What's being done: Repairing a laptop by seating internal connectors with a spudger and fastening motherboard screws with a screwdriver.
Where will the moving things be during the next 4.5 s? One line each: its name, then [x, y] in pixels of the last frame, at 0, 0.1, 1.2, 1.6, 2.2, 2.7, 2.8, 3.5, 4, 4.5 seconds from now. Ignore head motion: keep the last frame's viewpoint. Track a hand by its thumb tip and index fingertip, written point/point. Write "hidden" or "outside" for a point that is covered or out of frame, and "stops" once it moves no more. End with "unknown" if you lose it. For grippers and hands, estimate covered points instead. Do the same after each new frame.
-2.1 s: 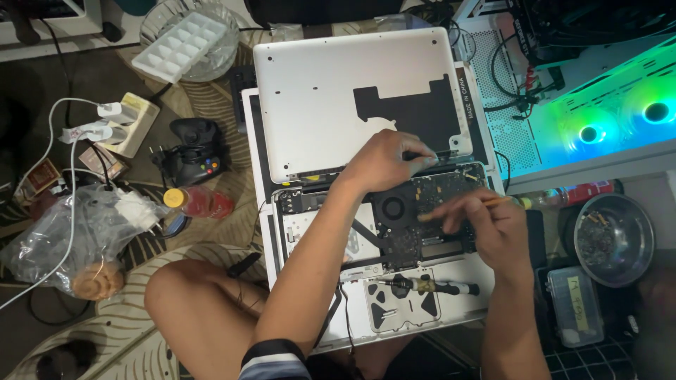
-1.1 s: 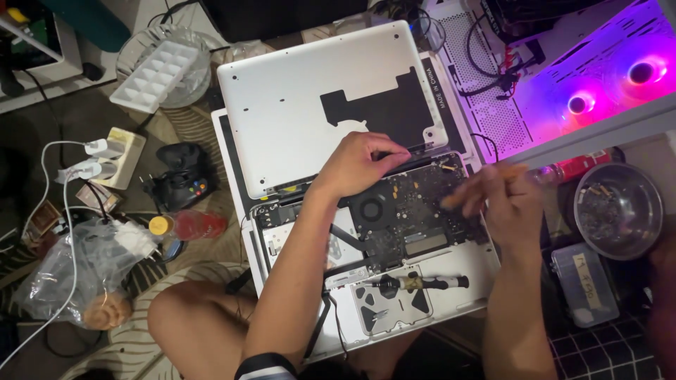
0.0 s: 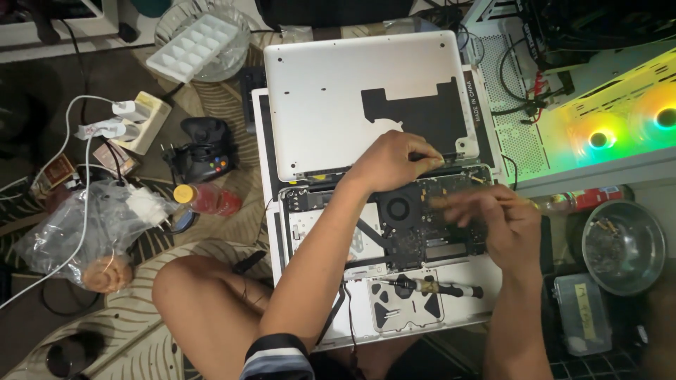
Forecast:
orange-handled brush: [475, 201] [479, 198] [480, 204] [475, 199] [477, 200] [468, 208] [466, 207] [430, 228] [434, 227] [442, 222]
right hand: [484, 190]/[461, 204] [482, 191]/[459, 204] [483, 189]/[465, 209] [477, 187]/[462, 205] [477, 190]/[462, 206] [459, 203]/[454, 210] [457, 204]/[451, 211] [421, 236]/[412, 236] [426, 235]/[419, 238] [434, 228]/[428, 232]

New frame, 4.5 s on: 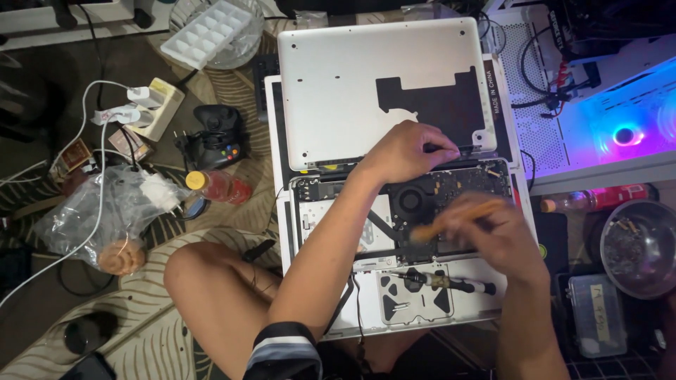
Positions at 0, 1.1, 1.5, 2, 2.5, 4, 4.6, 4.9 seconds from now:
orange-handled brush: [458, 217] [480, 206] [484, 205] [491, 209] [491, 194] [501, 187] stops
left hand: [450, 154]/[454, 156] [451, 155]/[454, 156] [451, 155]/[453, 153] [452, 154]/[456, 153] [452, 155]/[455, 153] [452, 155]/[458, 155] [456, 160]/[452, 168] [457, 160]/[448, 169]
right hand: [450, 224]/[443, 227] [468, 208]/[468, 214] [477, 206]/[477, 199] [486, 206]/[487, 199] [485, 202]/[481, 193] [491, 185]/[485, 187] [493, 185]/[488, 200] [502, 190]/[493, 191]

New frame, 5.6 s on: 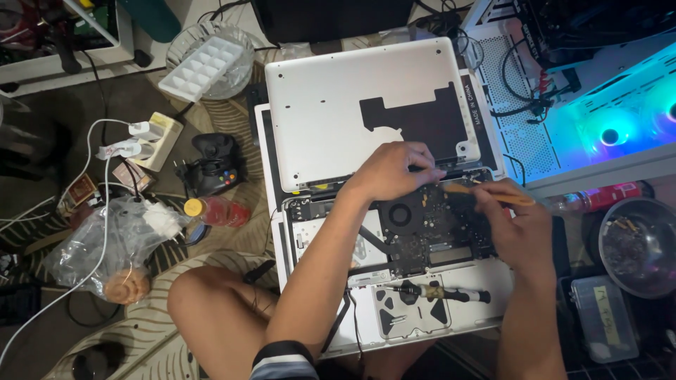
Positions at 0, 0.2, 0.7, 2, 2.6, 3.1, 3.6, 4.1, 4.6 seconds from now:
orange-handled brush: [489, 195] [489, 194] [487, 196] [494, 195] [518, 186] [531, 188] [542, 210] [553, 244] [548, 253]
right hand: [481, 198]/[477, 194] [483, 198]/[479, 193] [481, 196]/[474, 195] [497, 191]/[488, 193] [521, 183]/[511, 185] [541, 179]/[530, 188] [535, 210]/[533, 202] [542, 250]/[543, 248] [539, 251]/[541, 278]

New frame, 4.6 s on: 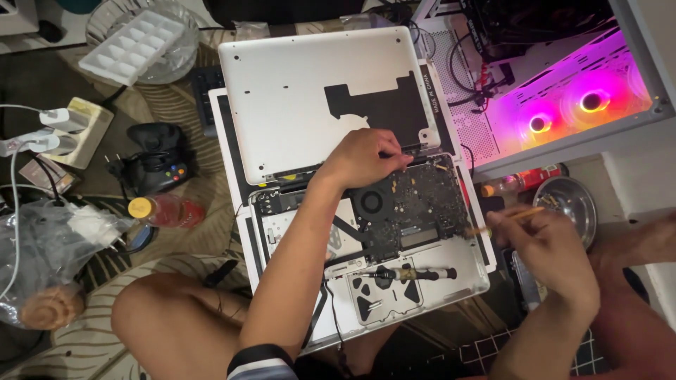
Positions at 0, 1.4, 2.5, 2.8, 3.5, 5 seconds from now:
orange-handled brush: [505, 221] [482, 202] [479, 156] [430, 127] [406, 136] [412, 147]
black and silver screwdriver with taped grip: [407, 273] [407, 273] [407, 273] [407, 273] [407, 273] [490, 229]
left hand: [406, 161]/[398, 168] [404, 159]/[398, 170] [406, 156]/[403, 159] [404, 148]/[407, 141] [389, 143]/[391, 140] [430, 235]/[437, 230]
right hand: [497, 220]/[500, 244] [475, 206]/[473, 223] [473, 157]/[467, 167] [433, 130]/[437, 120] [450, 165]/[455, 147] [518, 237]/[517, 217]

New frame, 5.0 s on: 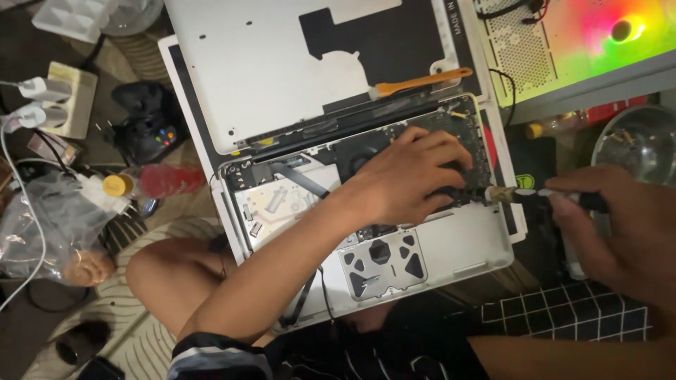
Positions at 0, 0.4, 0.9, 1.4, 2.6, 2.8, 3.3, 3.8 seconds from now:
black and silver screwdriver with taped grip: [523, 196] [524, 194] [519, 195] [573, 186] [477, 248] [471, 256] [470, 253] [468, 259]
left hand: [442, 200]/[452, 194] [441, 198]/[449, 195] [442, 198]/[449, 195] [458, 208]/[463, 204] [356, 302]/[364, 291] [355, 295]/[365, 282] [360, 294]/[359, 283] [366, 293]/[367, 279]
right hand: [563, 207]/[566, 181] [565, 202]/[568, 179] [551, 204]/[569, 181] [644, 154]/[625, 159] [521, 247]/[508, 233] [516, 259]/[506, 247] [506, 258]/[500, 243] [502, 264]/[495, 249]

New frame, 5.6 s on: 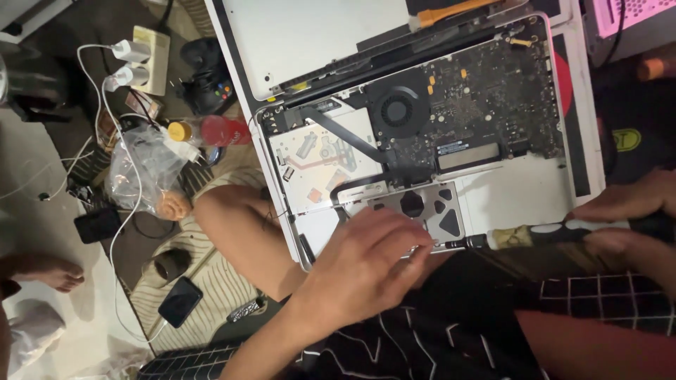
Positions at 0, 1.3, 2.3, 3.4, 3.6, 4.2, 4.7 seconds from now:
black and silver screwdriver with taped grip: [533, 234] [563, 217] [599, 161] [588, 163] [586, 165] [577, 159] [593, 150]
left hand: [421, 253]/[423, 243] [448, 237]/[468, 210] [492, 162]/[501, 142] [493, 166]/[505, 148] [495, 165]/[506, 148] [500, 164]/[509, 146] [497, 163]/[512, 142]
right hand: [612, 239]/[578, 223] [624, 215]/[624, 187] [626, 181]/[660, 152] [616, 181]/[630, 161] [614, 182]/[623, 166] [585, 178]/[606, 143] [631, 182]/[624, 115]

